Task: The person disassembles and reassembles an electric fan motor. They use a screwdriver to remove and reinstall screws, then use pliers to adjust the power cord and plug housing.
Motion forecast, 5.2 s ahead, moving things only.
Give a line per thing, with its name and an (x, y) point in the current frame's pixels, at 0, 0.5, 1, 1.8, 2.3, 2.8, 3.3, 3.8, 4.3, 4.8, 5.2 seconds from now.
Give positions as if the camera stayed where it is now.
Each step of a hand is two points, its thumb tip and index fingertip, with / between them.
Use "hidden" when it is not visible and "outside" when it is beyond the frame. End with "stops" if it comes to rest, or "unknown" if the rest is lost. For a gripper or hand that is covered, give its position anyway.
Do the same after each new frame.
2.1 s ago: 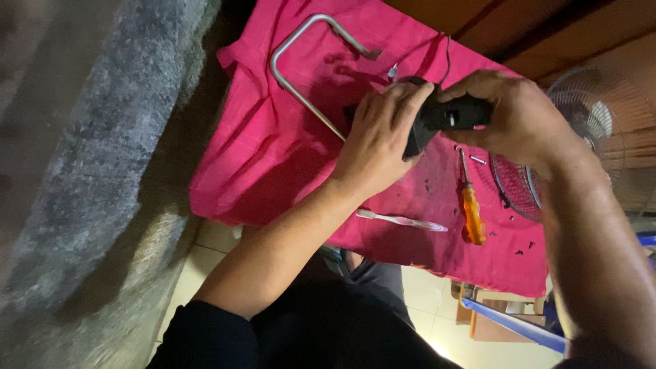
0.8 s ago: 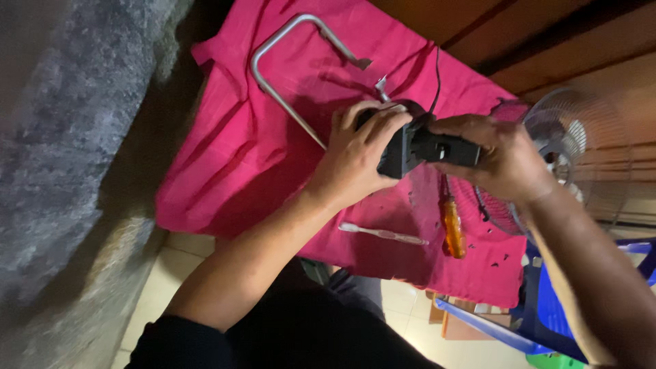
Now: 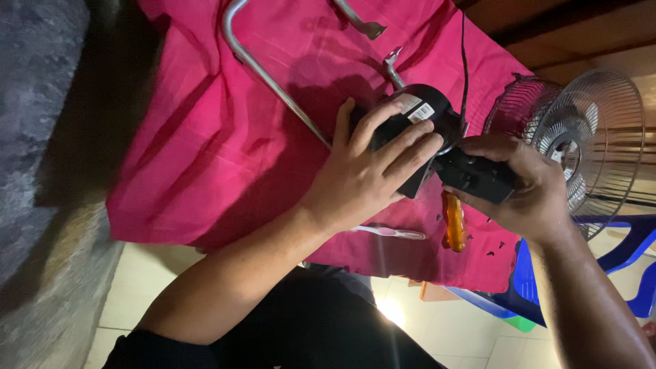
black fan motor housing with neck bracket: (408, 133) (413, 140) (407, 142) (452, 165) (457, 184) (433, 165) (432, 158) (425, 140) (439, 147) (436, 144) (429, 145)
left hand: (404, 196)/(439, 138) (406, 206)/(431, 143) (403, 198)/(429, 139) (443, 172)/(432, 102) (446, 199)/(432, 125) (423, 191)/(428, 122) (423, 188)/(424, 115) (423, 152)/(410, 80) (437, 153)/(418, 81) (438, 180)/(445, 116) (425, 182)/(438, 125)
right hand: (450, 188)/(470, 148) (454, 194)/(467, 156) (444, 195)/(454, 154) (513, 196)/(537, 149) (557, 153)/(543, 114) (500, 131)/(489, 118) (495, 121)/(480, 109) (600, 68)/(530, 71) (547, 77)/(520, 72) (463, 146)/(471, 135) (447, 163)/(463, 148)

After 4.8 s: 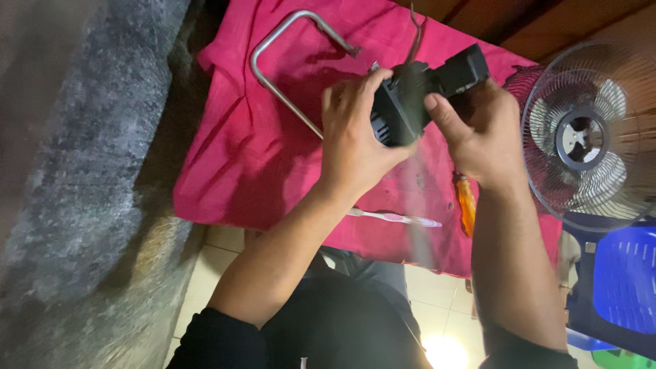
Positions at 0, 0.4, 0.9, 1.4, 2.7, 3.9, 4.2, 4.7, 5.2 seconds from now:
black fan motor housing with neck bracket: (401, 105) (396, 107) (389, 110) (390, 112) (384, 117) (380, 124) (388, 117) (403, 97) (394, 99)
silver metal pin: (474, 149) (474, 149) (474, 149) (474, 149) (474, 149) (419, 177) (406, 174) (410, 163) (403, 157)
left hand: (412, 137)/(387, 71) (404, 144)/(387, 81) (394, 164)/(391, 98) (388, 157)/(406, 98) (372, 151)/(387, 143) (369, 169)/(381, 160) (381, 165)/(393, 157) (415, 143)/(425, 140) (407, 138)/(423, 137)
right hand: (428, 104)/(439, 96) (418, 122)/(433, 107) (426, 158)/(461, 86) (428, 150)/(435, 105) (426, 192)/(442, 169) (439, 181)/(439, 168) (431, 184)/(423, 167) (418, 163)/(411, 163) (414, 149)/(406, 166)

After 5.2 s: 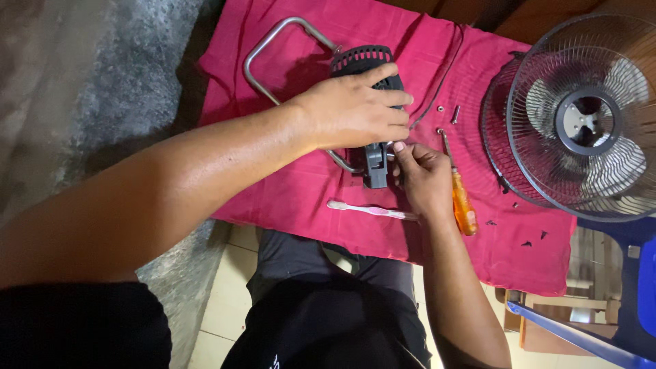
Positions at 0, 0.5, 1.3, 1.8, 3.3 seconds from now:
silver metal pin: (392, 155) (385, 152) (375, 152) (373, 155) (375, 145)
left hand: (382, 133)/(399, 132) (327, 138)/(387, 107) (371, 176)/(354, 146) (365, 178)/(350, 146) (368, 182)/(343, 146)
right hand: (397, 146)/(391, 163) (394, 152)/(392, 154) (384, 142)/(377, 158) (383, 152)/(382, 163) (379, 151)/(374, 156)

